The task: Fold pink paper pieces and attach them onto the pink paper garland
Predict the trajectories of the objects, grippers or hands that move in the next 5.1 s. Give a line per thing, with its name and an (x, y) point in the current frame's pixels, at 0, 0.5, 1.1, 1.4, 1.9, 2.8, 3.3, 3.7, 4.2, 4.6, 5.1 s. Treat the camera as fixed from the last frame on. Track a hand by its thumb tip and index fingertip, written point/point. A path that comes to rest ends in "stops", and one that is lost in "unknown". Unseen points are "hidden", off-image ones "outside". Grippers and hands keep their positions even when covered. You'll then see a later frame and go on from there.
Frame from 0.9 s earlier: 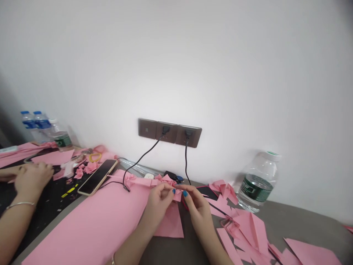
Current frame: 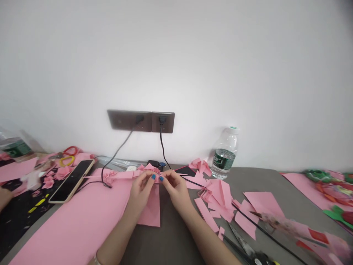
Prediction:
left hand: (157, 175)/(157, 178) (156, 179)/(157, 184) (158, 179)/(160, 179) (156, 181)/(161, 185) (157, 179)/(160, 178) (159, 179)/(159, 179) (158, 178)/(159, 180) (155, 177)/(157, 180) (158, 177)/(160, 176) (156, 176)/(159, 173) (159, 177)/(161, 177)

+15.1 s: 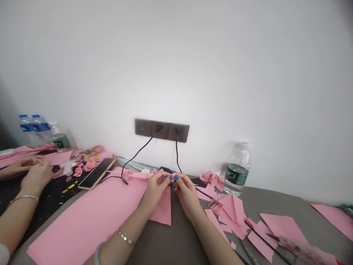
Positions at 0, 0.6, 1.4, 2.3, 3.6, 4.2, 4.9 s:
left hand: (173, 177)/(175, 178) (171, 175)/(172, 179) (169, 176)/(173, 172) (172, 177)/(172, 179) (172, 177)/(169, 177) (172, 176)/(168, 173) (170, 174)/(166, 170)

